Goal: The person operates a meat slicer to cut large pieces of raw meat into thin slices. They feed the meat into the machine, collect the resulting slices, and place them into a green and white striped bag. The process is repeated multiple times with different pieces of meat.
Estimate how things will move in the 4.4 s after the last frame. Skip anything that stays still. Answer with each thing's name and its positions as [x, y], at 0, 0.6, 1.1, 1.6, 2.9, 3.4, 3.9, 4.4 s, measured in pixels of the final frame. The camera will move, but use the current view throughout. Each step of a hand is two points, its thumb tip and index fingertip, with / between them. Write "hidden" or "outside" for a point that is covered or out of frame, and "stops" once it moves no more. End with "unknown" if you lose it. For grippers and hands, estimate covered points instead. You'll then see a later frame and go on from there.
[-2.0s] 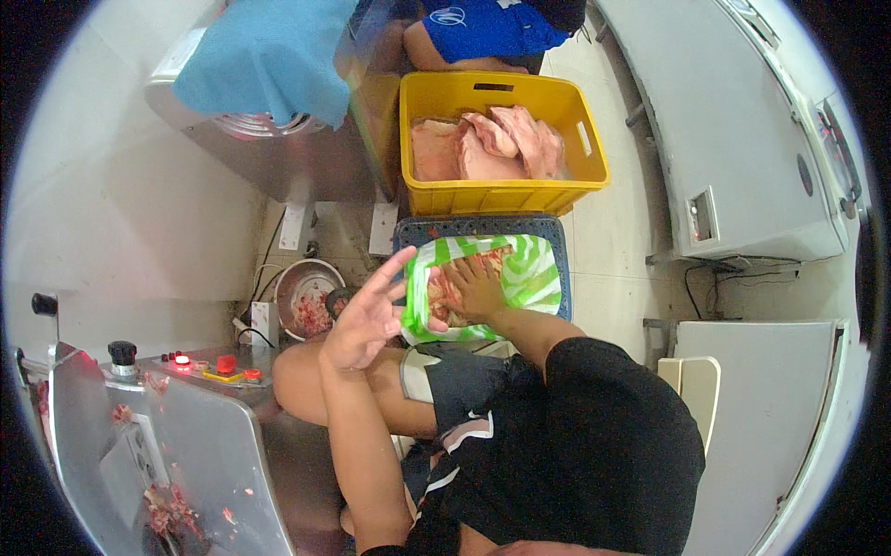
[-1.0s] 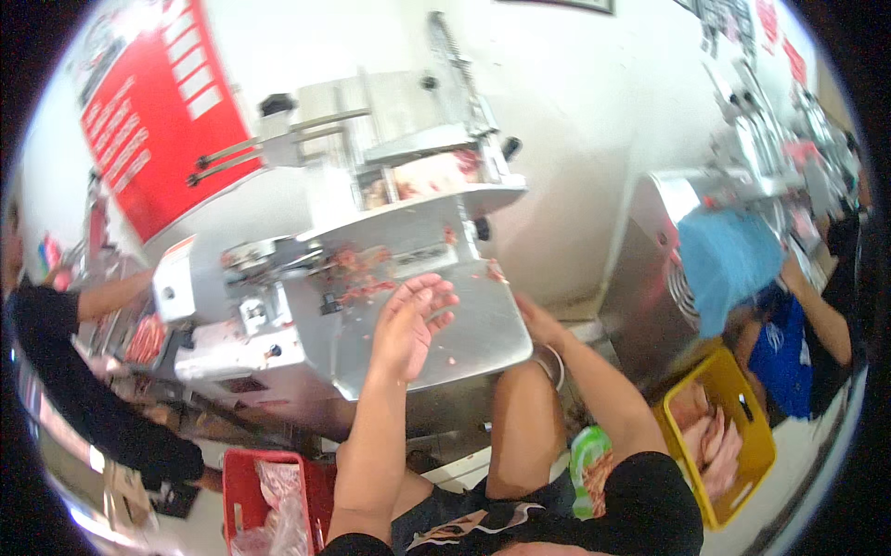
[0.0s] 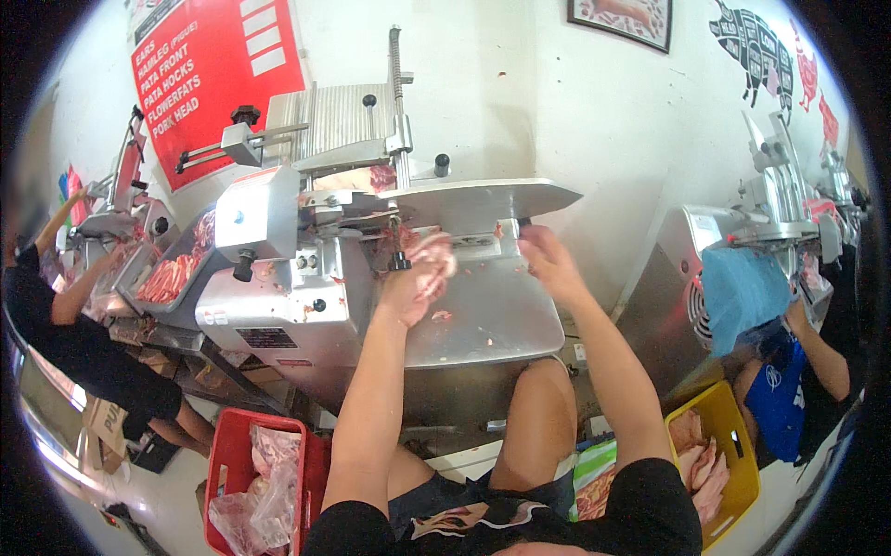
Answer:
stack of thin raw meat slices: [434, 263] [452, 292] [440, 288] [464, 288] [464, 290] [460, 293] [462, 285] [454, 290]
left hand: [433, 259]/[437, 244] [385, 225]/[395, 222] [390, 246]/[392, 236] [434, 283]/[424, 271] [429, 271]/[419, 259] [396, 223]/[407, 221] [470, 269]/[471, 256] [395, 223]/[403, 219]
right hand: [521, 243]/[519, 239] [460, 311]/[457, 279] [458, 299]/[455, 267] [489, 275]/[491, 253] [488, 274]/[487, 251] [470, 296]/[468, 271] [477, 260]/[477, 241] [475, 290]/[471, 268]

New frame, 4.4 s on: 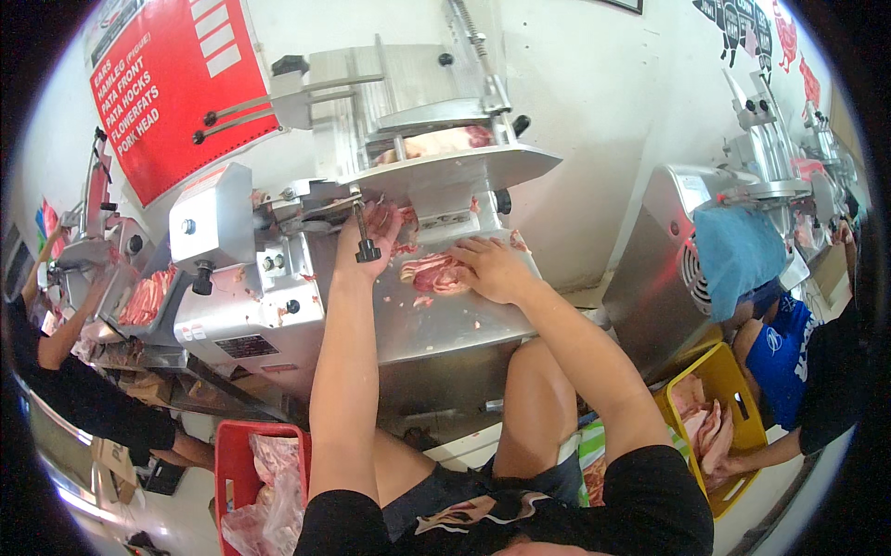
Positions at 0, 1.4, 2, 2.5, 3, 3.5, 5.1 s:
left hand: [371, 209]/[379, 204] [359, 207]/[368, 203] [445, 242]/[443, 233] [370, 209]/[373, 204] [366, 227]/[373, 219] [420, 262]/[408, 249] [367, 201]/[378, 197]
right hand: [460, 272]/[454, 249] [453, 271]/[444, 252] [456, 241]/[455, 220] [474, 258]/[467, 238] [472, 252]/[471, 232] [482, 245]/[482, 220] [452, 277]/[444, 253]

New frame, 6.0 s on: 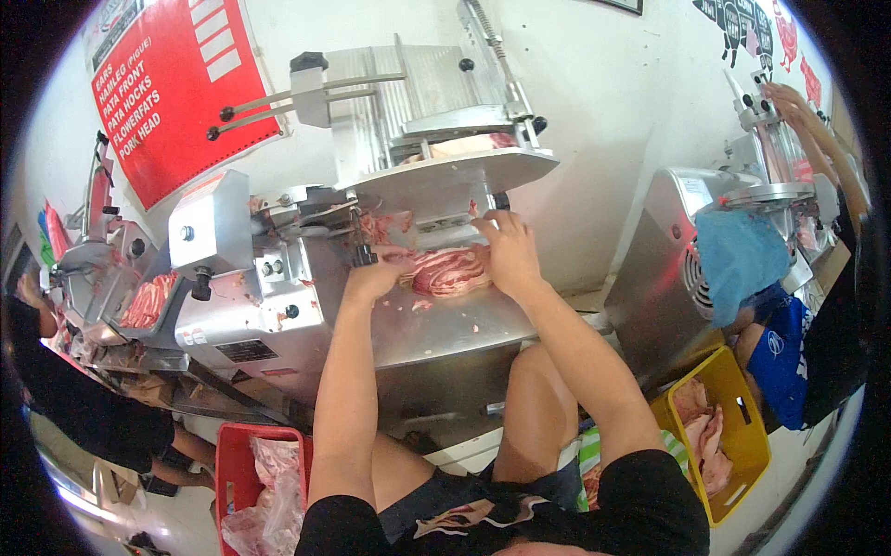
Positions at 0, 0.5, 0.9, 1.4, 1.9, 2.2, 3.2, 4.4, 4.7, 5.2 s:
green and white striped plastic bag: [589, 463] [589, 463] [589, 463] [589, 463] [589, 463] [589, 463] [589, 463] [633, 470] stops
stack of thin raw meat slices: [450, 271] [432, 275] [443, 271] [454, 269] [462, 271] [462, 271] [635, 333] [611, 497] [614, 503] [618, 503]
left hand: [410, 263]/[404, 254] [363, 219]/[373, 214] [443, 244]/[445, 234] [375, 219]/[381, 216] [355, 243]/[367, 237] [422, 246]/[427, 233] [605, 342]/[588, 299] [620, 440]/[639, 414] [619, 445]/[640, 418] [617, 448]/[643, 420]
right hand: [475, 248]/[477, 222] [449, 281]/[443, 257] [454, 245]/[453, 229] [498, 232]/[502, 214] [507, 292]/[505, 287] [507, 292]/[508, 284] [639, 326]/[635, 319] [611, 505]/[627, 509] [613, 519]/[634, 519] [617, 512]/[633, 514]

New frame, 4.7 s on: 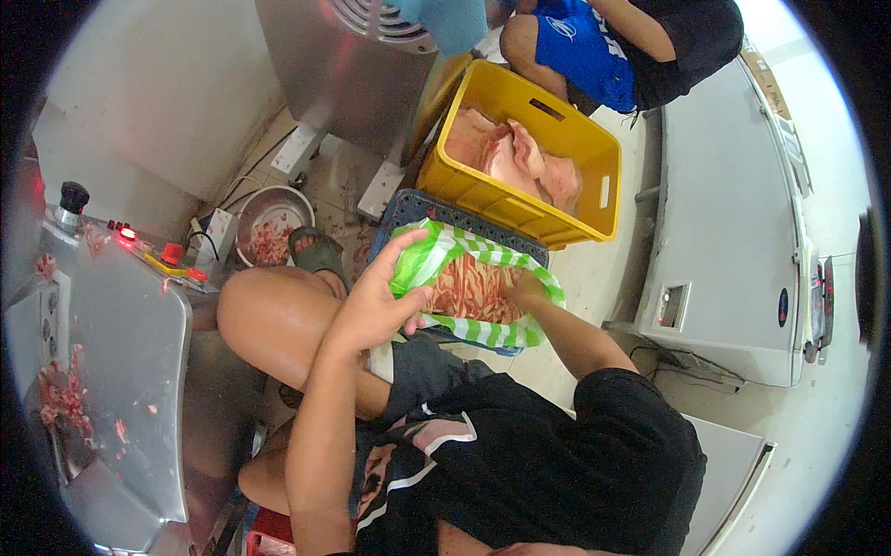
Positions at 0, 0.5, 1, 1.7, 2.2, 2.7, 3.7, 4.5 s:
green and white striped plastic bag: [473, 286] [473, 288] [471, 288] [489, 286] [423, 354] stops
stack of thin raw meat slices: [486, 291] [491, 295] [480, 294] [506, 300] [506, 300] hidden hidden hidden
stack of thin raw meat slices: hidden hidden hidden hidden hidden hidden [95, 350] [102, 392]
left hand: [431, 293]/[428, 236] [433, 298]/[433, 236] [432, 296]/[431, 238] [439, 308]/[438, 233] [229, 373]/[184, 298] unknown
right hand: [499, 293]/[518, 274] [495, 289]/[512, 272] [480, 277]/[489, 264] [562, 333]/[552, 310] [333, 264]/[305, 233] [210, 258]/[202, 246] [87, 331]/[72, 303] [129, 419]/[93, 391]

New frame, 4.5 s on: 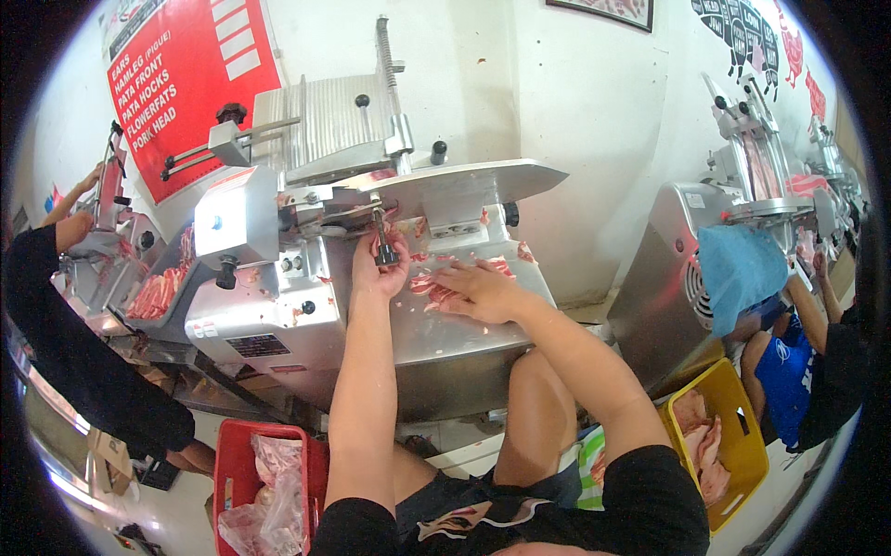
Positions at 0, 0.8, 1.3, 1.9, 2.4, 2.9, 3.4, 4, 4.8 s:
left hand: [378, 228]/[384, 224] [381, 217]/[386, 218] [379, 233]/[384, 230] [420, 277]/[406, 268] [385, 218]/[391, 217] [459, 264]/[459, 256] [373, 219]/[382, 213] [399, 240]/[401, 238] [392, 218]/[398, 216]
right hand: [442, 311]/[433, 277] [446, 304]/[439, 274] [449, 299]/[443, 267] [472, 266]/[475, 240] [452, 299]/[446, 270] [461, 251]/[462, 230] [459, 281]/[457, 253] [465, 261]/[469, 237] [458, 274]/[459, 259]

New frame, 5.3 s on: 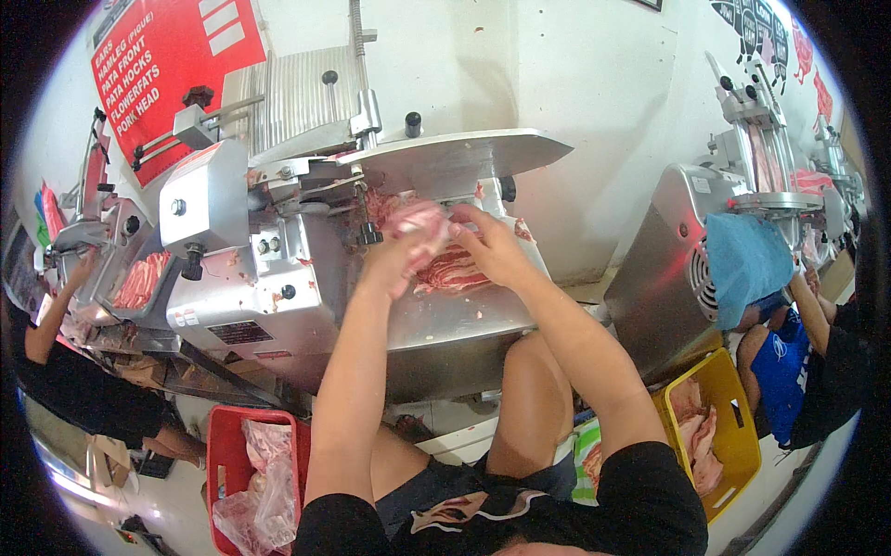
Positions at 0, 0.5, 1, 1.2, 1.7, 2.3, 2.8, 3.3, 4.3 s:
stack of thin raw meat slices: [451, 270] [446, 266] [431, 268] [439, 266] [441, 265] [438, 266] [451, 261] [432, 266] [433, 263]
left hand: [428, 225]/[426, 220] [409, 229]/[408, 218] [352, 207]/[364, 205] [376, 216]/[386, 215] [411, 237]/[407, 233] [360, 207]/[370, 205] [431, 242]/[417, 236] [364, 183]/[374, 181] [399, 211]/[399, 207]
right hand: [455, 232]/[454, 219] [466, 239]/[463, 217] [446, 264]/[440, 241] [449, 237]/[448, 217] [463, 239]/[461, 222] [453, 252]/[453, 239] [474, 234]/[477, 217] [446, 259]/[445, 239] [453, 257]/[448, 230]

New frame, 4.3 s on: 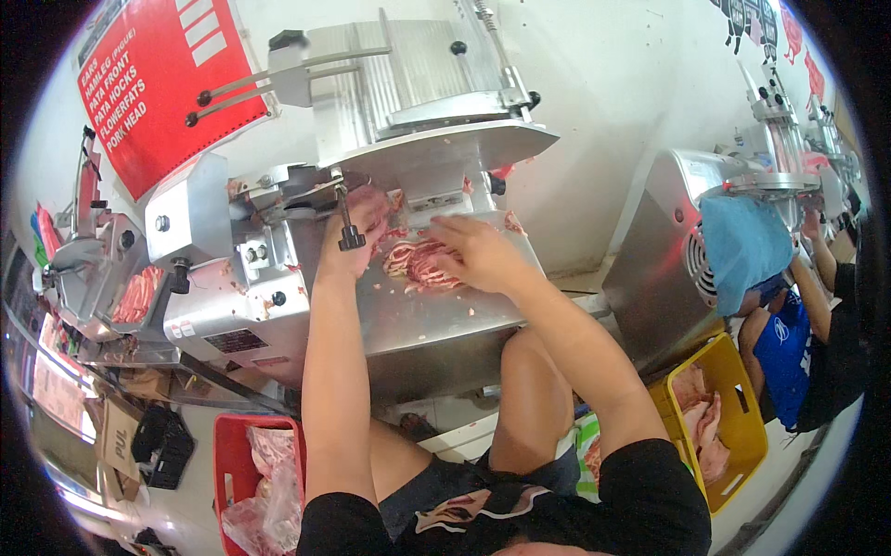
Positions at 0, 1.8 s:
left hand: [389, 210]/[390, 207] [350, 213]/[359, 211]

